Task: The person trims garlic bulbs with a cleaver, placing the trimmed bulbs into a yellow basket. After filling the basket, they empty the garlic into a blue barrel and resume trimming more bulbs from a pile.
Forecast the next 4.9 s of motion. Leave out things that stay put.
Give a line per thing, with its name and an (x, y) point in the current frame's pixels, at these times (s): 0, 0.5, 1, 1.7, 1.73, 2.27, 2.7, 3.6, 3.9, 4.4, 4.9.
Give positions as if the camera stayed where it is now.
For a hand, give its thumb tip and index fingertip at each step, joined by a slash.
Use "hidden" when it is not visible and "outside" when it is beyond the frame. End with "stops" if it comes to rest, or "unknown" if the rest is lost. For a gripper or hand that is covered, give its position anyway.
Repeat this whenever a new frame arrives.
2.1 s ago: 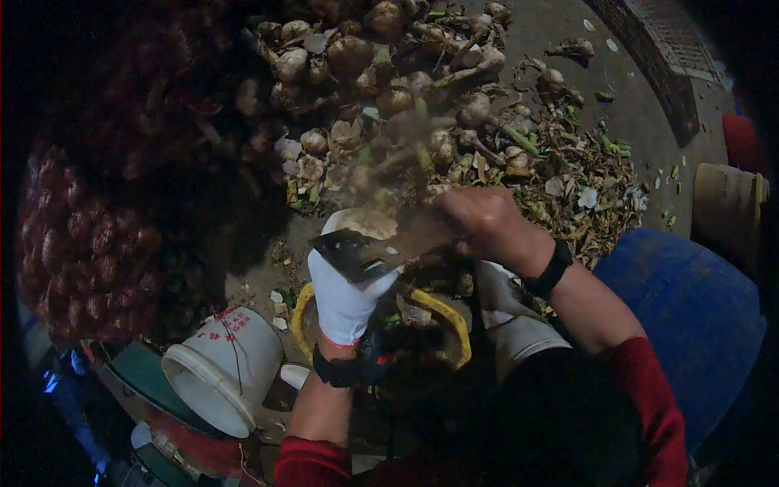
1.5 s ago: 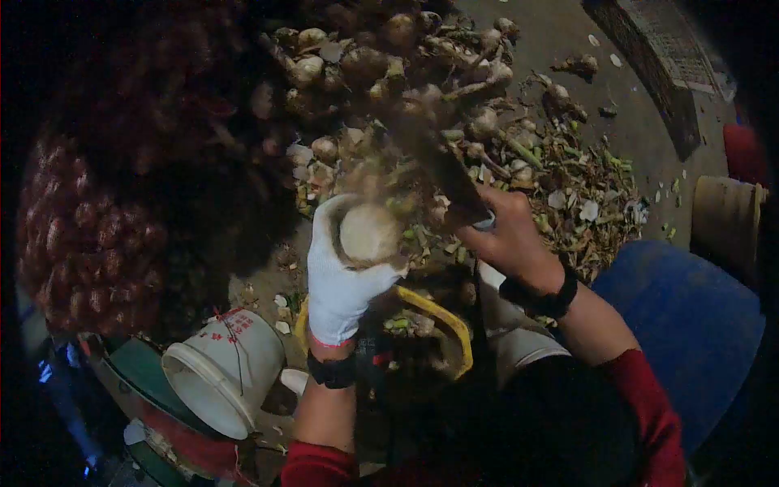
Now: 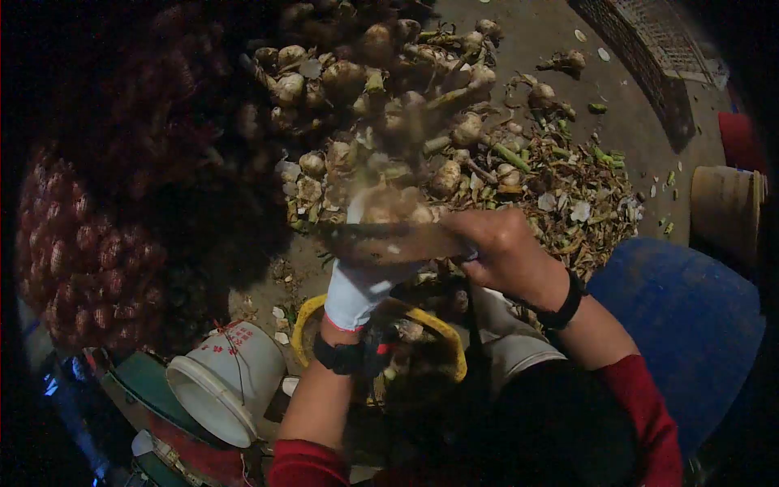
steel cleaver: (389, 243) (382, 267) (446, 158) (508, 113) (512, 115) (400, 209) (389, 247) (431, 198) (495, 107) (479, 124) (369, 265)
garlic bulb: (392, 212) (378, 230) (402, 239) hidden hidden hidden hidden hidden hidden hidden hidden
garlic bulb: hidden hidden hidden (436, 219) (436, 219) (416, 178) (397, 204) (352, 253) (386, 369) hidden hidden
garlic bulb: (446, 178) (446, 178) (446, 178) (446, 178) (446, 178) (446, 178) (446, 178) (446, 178) (446, 178) (431, 203) (382, 221)
left hand: (412, 262)/(402, 208) (403, 267)/(381, 225) (432, 260)/(385, 193) (413, 253)/(402, 232) (430, 234)/(421, 205) (432, 217)/(416, 164) (408, 238)/(389, 191) (347, 250)/(348, 206) (412, 284)/(402, 262) (434, 224)/(417, 180) (398, 227)/(375, 188)
right hand: (459, 255)/(447, 222) (449, 254)/(441, 231) (439, 246)/(431, 227) (496, 169)/(499, 164) (498, 170)/(500, 166) (477, 219)/(474, 196) (464, 235)/(451, 206) (467, 223)/(468, 207) (490, 161)/(492, 156) (456, 191)/(458, 189) (451, 261)/(442, 236)

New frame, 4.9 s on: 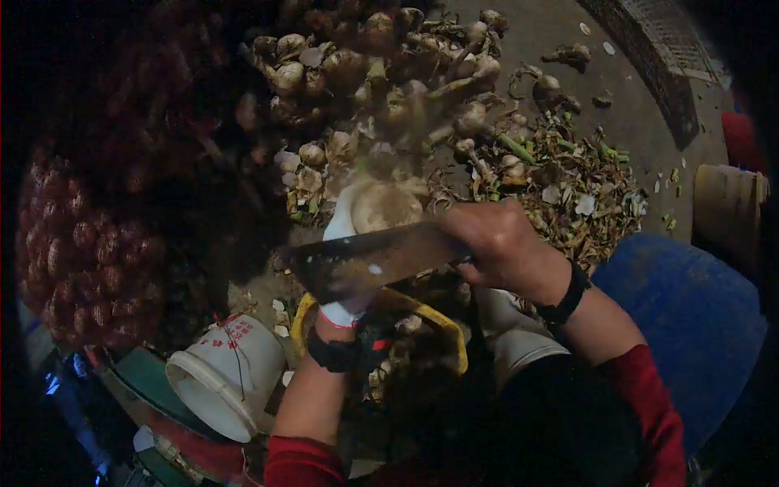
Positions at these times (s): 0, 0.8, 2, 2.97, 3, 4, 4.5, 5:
steel cleaver: (371, 258) (461, 142) (511, 96) (521, 90) (513, 93) (401, 191) (430, 143) (641, 84)
garlic bulb: (386, 212) (396, 233) (374, 345) hidden hidden hidden hidden hidden
garlic bulb: (470, 118) (470, 118) (470, 118) (455, 148) (445, 150) (364, 239) (359, 224) hidden
left hand: (402, 219)/(378, 178) (423, 255)/(375, 194) (366, 314)/(353, 293) (466, 172)/(435, 120) (459, 174)/(423, 122) (385, 247)/(356, 197) (368, 230)/(349, 180) (474, 206)/(464, 187)
right hand: (456, 254)/(448, 228) (473, 199)/(469, 179) (503, 153)/(507, 136) (488, 151)/(486, 153) (480, 156)/(476, 154) (459, 189)/(455, 179) (444, 205)/(445, 186) (588, 109)/(586, 117)

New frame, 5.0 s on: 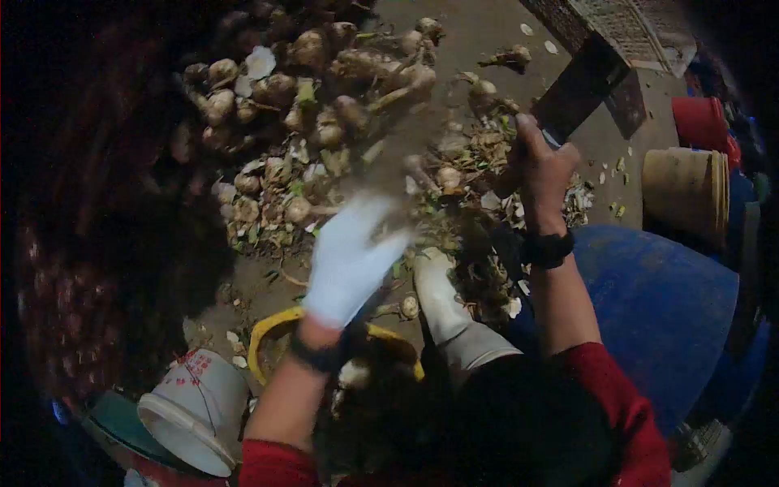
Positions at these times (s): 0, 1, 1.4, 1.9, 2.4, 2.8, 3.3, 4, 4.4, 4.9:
steel cleaver: (582, 85) (380, 140) (308, 259) (381, 146) (416, 138) (428, 136) (318, 234) (436, 177) (372, 154) (343, 194)
garlic bulb: (449, 179) (334, 205) (319, 215) (324, 231) (336, 355) hidden hidden hidden hidden hidden
garlic bulb: hidden hidden hidden hidden hidden (348, 208) (328, 214) (321, 253) (303, 223) (302, 246)
left hand: (405, 230)/(394, 212) (360, 226)/(335, 178) (327, 259)/(327, 246) (351, 253)/(316, 196) (331, 350)/(327, 331) (318, 200)/(285, 196) (343, 250)/(338, 213) (345, 266)/(310, 223) (331, 233)/(294, 192) (263, 251)/(286, 221)
right hand: (523, 116)/(522, 123) (386, 210)/(389, 190) (400, 243)/(383, 217) (406, 199)/(403, 171) (420, 194)/(424, 178) (418, 194)/(422, 184) (386, 248)/(377, 223) (434, 187)/(430, 170) (377, 215)/(382, 200) (385, 234)/(385, 217)

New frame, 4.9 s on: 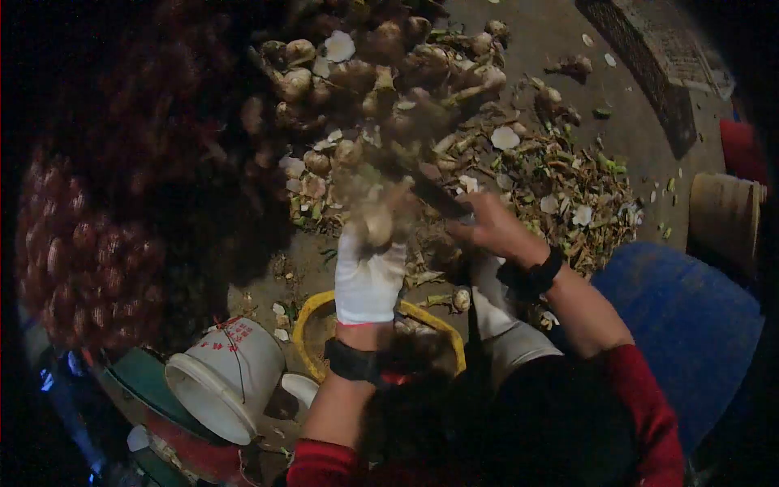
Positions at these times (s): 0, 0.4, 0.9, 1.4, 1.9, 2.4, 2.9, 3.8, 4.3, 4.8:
steel cleaver: (416, 180) (520, 122) (543, 119) (554, 128) (551, 117) (492, 133) (476, 137) (435, 127) (377, 251) (441, 132)
small garlic bulb: (461, 300) (461, 300) (461, 300) (461, 300) (414, 335) (355, 374) hidden hidden hidden hidden
garlic bulb: (296, 84) (296, 84) (296, 84) (296, 84) (296, 84) (296, 84) (296, 84) (398, 204) (378, 212) (398, 211)
left hand: (338, 223)/(361, 198) (392, 324)/(388, 304) (435, 211)/(428, 185) (444, 268)/(458, 255) (461, 300)/(460, 298) (349, 397)/(364, 372) (198, 306)/(188, 288) (423, 221)/(389, 168) (399, 238)/(370, 197) (419, 231)/(383, 180)
right hand: (453, 223)/(453, 208) (506, 178)/(510, 178) (527, 165)/(526, 169) (531, 159)/(531, 164) (527, 161)/(529, 161) (478, 183)/(482, 175) (468, 184)/(473, 183) (429, 201)/(433, 196) (448, 242)/(445, 215) (436, 211)/(427, 204)

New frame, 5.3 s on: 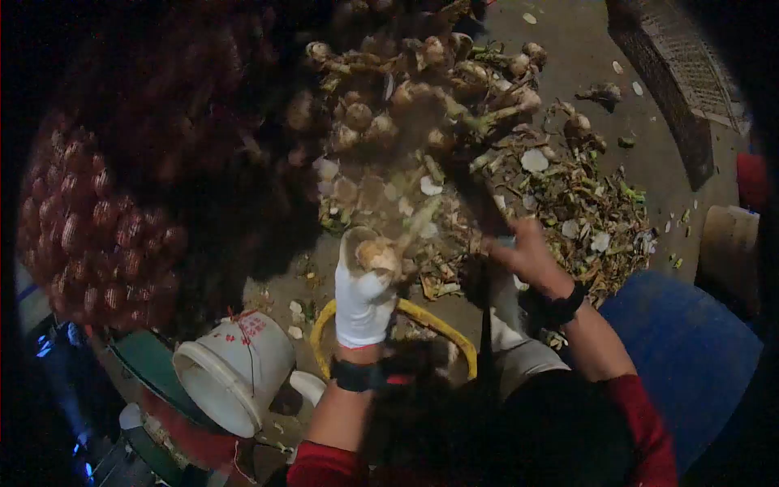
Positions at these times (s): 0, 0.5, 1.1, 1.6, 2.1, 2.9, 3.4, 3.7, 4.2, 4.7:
steel cleaver: (480, 197) (485, 183) (471, 170) (476, 195) (408, 234) (421, 229) (495, 166) (471, 210) (493, 172) (486, 151)
garlic bulb: hidden (347, 103) (184, 361) hidden hidden hidden hidden hidden hidden hidden
large garlic bulb: hidden hidden hidden (332, 101) (399, 208) (417, 260) (442, 238) (400, 257) hidden hidden
garlic bulb: hidden hidden (390, 144) (390, 144) (390, 144) (390, 144) (390, 144) (390, 144) (411, 178) (438, 225)
left hand: (387, 276)/(366, 230) (370, 118)/(358, 96) (197, 374)/(186, 356) (335, 124)/(319, 79) (401, 248)/(396, 219) (439, 262)/(435, 239) (463, 272)/(433, 196) (392, 246)/(400, 225) (407, 157)/(399, 123) (459, 251)/(425, 186)
right hand: (491, 242)/(496, 234) (486, 228)/(489, 219) (473, 218)/(476, 212) (479, 236)/(482, 227) (471, 252)/(472, 224) (478, 235)/(470, 215) (484, 235)/(481, 219) (495, 245)/(495, 227) (489, 214)/(494, 205) (463, 213)/(462, 209)

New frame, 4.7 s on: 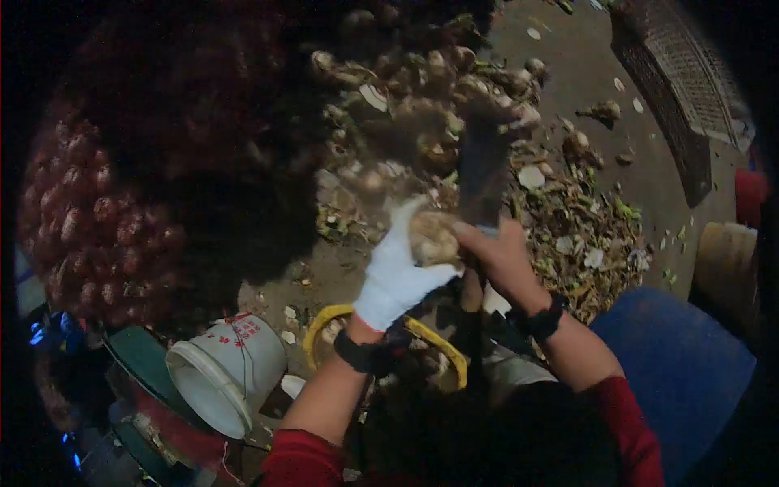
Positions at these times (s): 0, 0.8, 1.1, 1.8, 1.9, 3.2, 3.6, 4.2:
steel cleaver: (483, 168) (426, 226) (474, 170) (450, 205) (460, 205) (435, 245) (484, 187) (459, 204)
garlic bulb: (433, 239) (408, 260) (419, 244) hidden hidden hidden hidden hidden
garlic bulb: (369, 183) (369, 183) (369, 183) hidden hidden (414, 245) (401, 231) hidden
left hand: (453, 265)/(422, 200) (434, 261)/(415, 226) (439, 270)/(407, 214) (362, 205)/(364, 179) (369, 193)/(369, 164) (451, 271)/(429, 230) (430, 245)/(406, 200) (289, 186)/(289, 180)
right hand: (457, 229)/(457, 224) (473, 236)/(475, 223) (455, 254)/(450, 241) (463, 244)/(469, 234) (464, 244)/(471, 238) (485, 239)/(488, 231) (484, 236)/(485, 216) (463, 246)/(466, 238)

